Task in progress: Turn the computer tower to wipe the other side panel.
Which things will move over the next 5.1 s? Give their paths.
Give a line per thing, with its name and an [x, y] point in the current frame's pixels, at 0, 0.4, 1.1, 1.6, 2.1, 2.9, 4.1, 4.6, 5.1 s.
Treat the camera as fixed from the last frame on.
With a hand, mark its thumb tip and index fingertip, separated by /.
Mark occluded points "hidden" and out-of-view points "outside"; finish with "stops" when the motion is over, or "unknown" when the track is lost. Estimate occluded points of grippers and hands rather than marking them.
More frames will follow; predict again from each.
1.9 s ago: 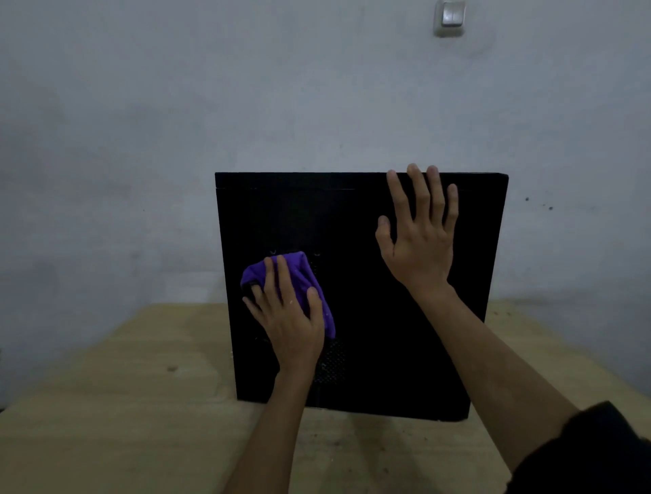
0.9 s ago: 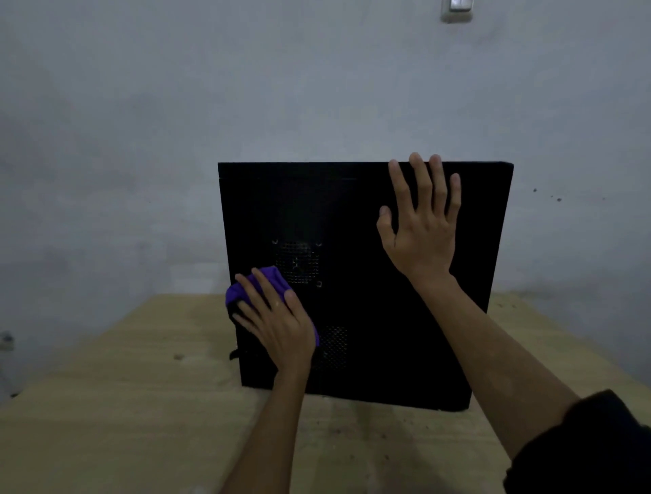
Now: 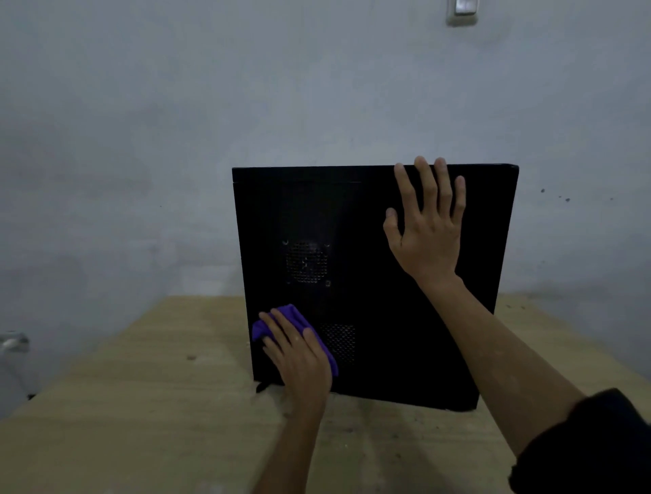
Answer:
purple cloth: [291, 337] [307, 365] [311, 368] [335, 382] [336, 384] [334, 382] [321, 361] [322, 390] [390, 381]
left hand: [301, 329]/[272, 316] [313, 346]/[283, 347] [335, 357]/[302, 345] [361, 389]/[332, 366] [370, 380]/[336, 357] [355, 396]/[319, 372] [348, 368]/[326, 333] [362, 399]/[356, 386] [396, 347]/[389, 347]
right hand: [397, 204]/[409, 162] [401, 206]/[410, 162] [399, 206]/[410, 163] [400, 206]/[411, 163] [400, 207]/[411, 163] [400, 207]/[410, 164] [399, 210]/[409, 165] [401, 218]/[409, 167] [434, 247]/[433, 212]

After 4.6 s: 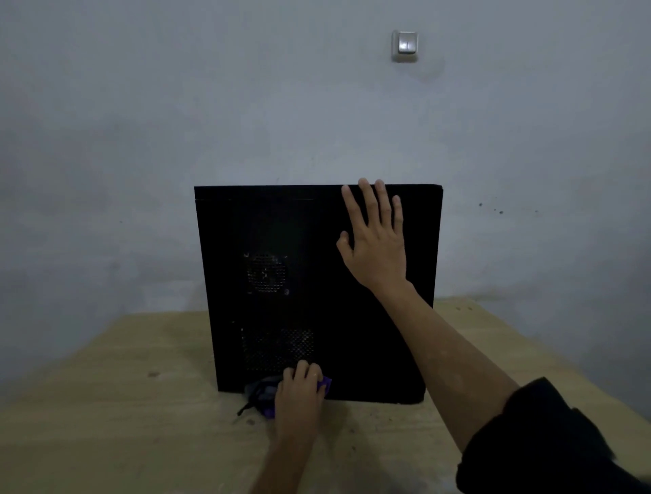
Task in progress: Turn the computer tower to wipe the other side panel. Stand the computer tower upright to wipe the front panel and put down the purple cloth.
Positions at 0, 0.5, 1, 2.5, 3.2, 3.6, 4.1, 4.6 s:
purple cloth: [285, 395] [345, 379] [377, 358] [408, 246] [429, 219] [437, 230] [476, 248] [490, 258]
left hand: [323, 400]/[316, 388] [350, 348]/[343, 347] [367, 311]/[366, 316] [372, 225]/[362, 216] [344, 208]/[345, 175] [360, 202]/[349, 174] [450, 194]/[436, 179] [439, 192]/[432, 182]
right hand: [350, 231]/[354, 187] [378, 256]/[375, 225] [366, 306]/[360, 317] [385, 249]/[391, 225] [411, 233]/[429, 200] [441, 229]/[455, 200] [508, 223]/[486, 234] [536, 229]/[525, 251]

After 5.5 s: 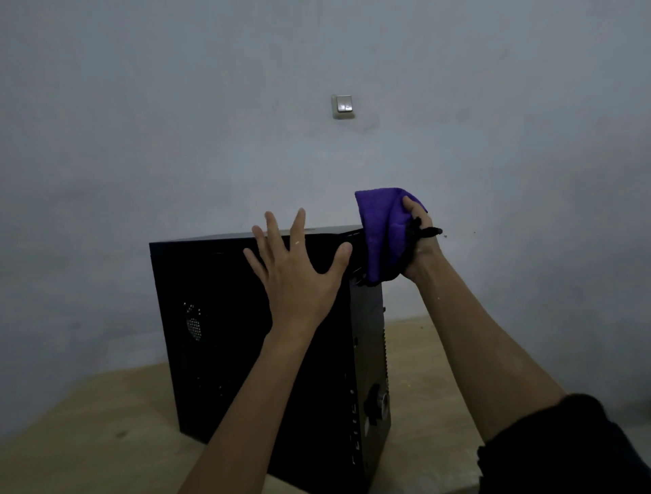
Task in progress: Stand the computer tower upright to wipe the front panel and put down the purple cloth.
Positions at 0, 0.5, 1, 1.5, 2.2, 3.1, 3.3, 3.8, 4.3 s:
black computer tower: [280, 356] [279, 357] [301, 353] [309, 360] [290, 360] [286, 366] stops
purple cloth: [390, 232] [385, 241] [376, 247] [362, 260] [352, 269] [337, 308] [328, 321] [323, 301] [319, 317]
left hand: [347, 242]/[298, 208] [344, 244]/[286, 216] [295, 248]/[263, 216] [243, 247]/[243, 223] [207, 241]/[228, 228] [316, 269]/[315, 276] [306, 270]/[305, 281] [316, 286]/[315, 273] [230, 312]/[247, 302]
right hand: [400, 198]/[382, 214] [393, 206]/[375, 223] [387, 210]/[372, 226] [374, 218]/[358, 232] [371, 227]/[345, 234] [336, 240]/[315, 299] [356, 243]/[337, 305] [320, 338]/[308, 285] [402, 279]/[379, 275]

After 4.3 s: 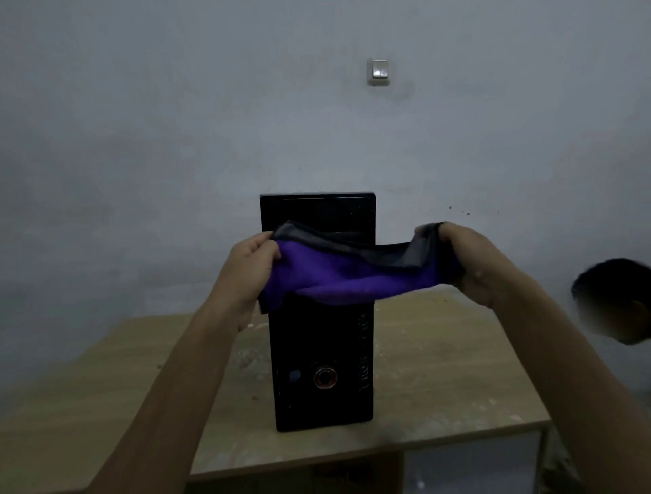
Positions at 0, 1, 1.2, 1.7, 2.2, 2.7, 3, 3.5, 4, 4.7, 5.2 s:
purple cloth: [358, 268] [420, 320] [408, 308] [359, 291] [325, 293] [320, 269] [319, 240] [344, 226] [306, 231] [300, 269] [346, 301]
left hand: [278, 257]/[294, 249] [414, 260]/[431, 260] [375, 222]/[407, 238] [341, 250]/[353, 238] [289, 242]/[280, 248] [284, 221]/[283, 218] [287, 201]/[274, 184] [249, 196]/[275, 183] [245, 201]/[276, 186] [248, 201]/[275, 185] [256, 304]/[250, 276]
right hand: [437, 239]/[415, 235] [398, 186]/[385, 173] [412, 205]/[407, 225] [385, 254]/[374, 229] [354, 245]/[356, 247] [350, 227]/[354, 226] [333, 207]/[339, 184] [312, 236]/[323, 198] [259, 251]/[269, 209] [255, 285]/[256, 248] [316, 300]/[337, 267]

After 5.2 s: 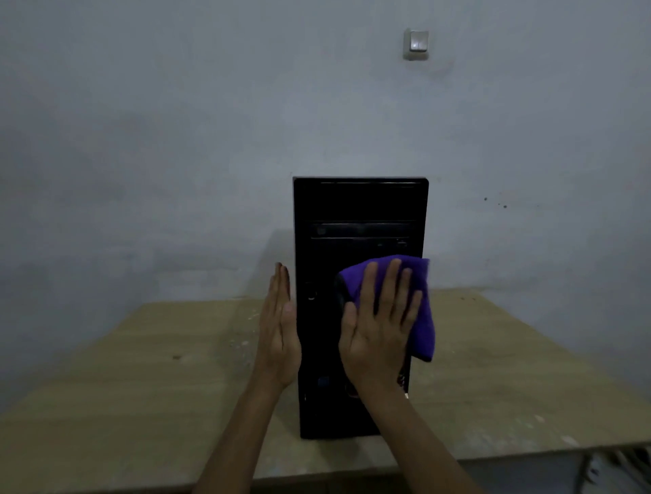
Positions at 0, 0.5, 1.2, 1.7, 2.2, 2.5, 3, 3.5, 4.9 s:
black computer tower: [357, 308] [357, 308] [357, 308] [357, 308] [357, 308] [357, 308] [357, 308] [357, 308] [359, 291]
purple cloth: [389, 304] [406, 331] [384, 399] [397, 402] [400, 393] [386, 431] [361, 434] [411, 417] [415, 411]
left hand: [285, 301]/[279, 269] [301, 348]/[291, 318] [300, 391]/[294, 360] [301, 397]/[292, 364] [305, 399]/[295, 365] [300, 398]/[294, 365] [278, 399]/[292, 372] [304, 408]/[296, 378] [310, 415]/[302, 394]
right hand: [353, 300]/[379, 264] [378, 338]/[392, 300] [383, 436]/[351, 406] [372, 431]/[385, 382] [375, 415]/[386, 370] [353, 464]/[364, 416] [346, 471]/[340, 424] [398, 432]/[418, 391] [396, 417]/[413, 385]

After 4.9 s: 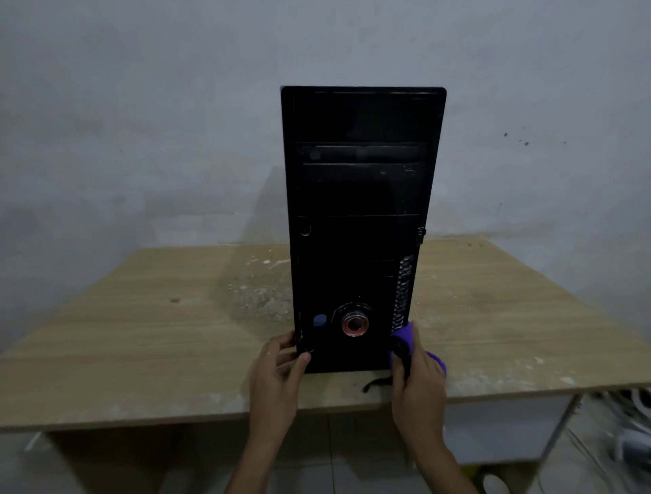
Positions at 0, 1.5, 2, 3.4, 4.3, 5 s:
black computer tower: [358, 228] [346, 216] [353, 214] stops
purple cloth: [413, 352] [398, 311] [377, 315] [203, 317] [206, 256] [216, 259]
left hand: [306, 355]/[298, 335] [309, 307]/[298, 290] [334, 294]/[348, 298] [166, 273]/[178, 271] [183, 234]/[184, 239] [203, 262]/[205, 252]
right hand: [394, 357]/[413, 327] [389, 305]/[390, 288] [388, 286]/[372, 284] [232, 295]/[226, 283] [224, 246]/[226, 235] [216, 278]/[231, 283]

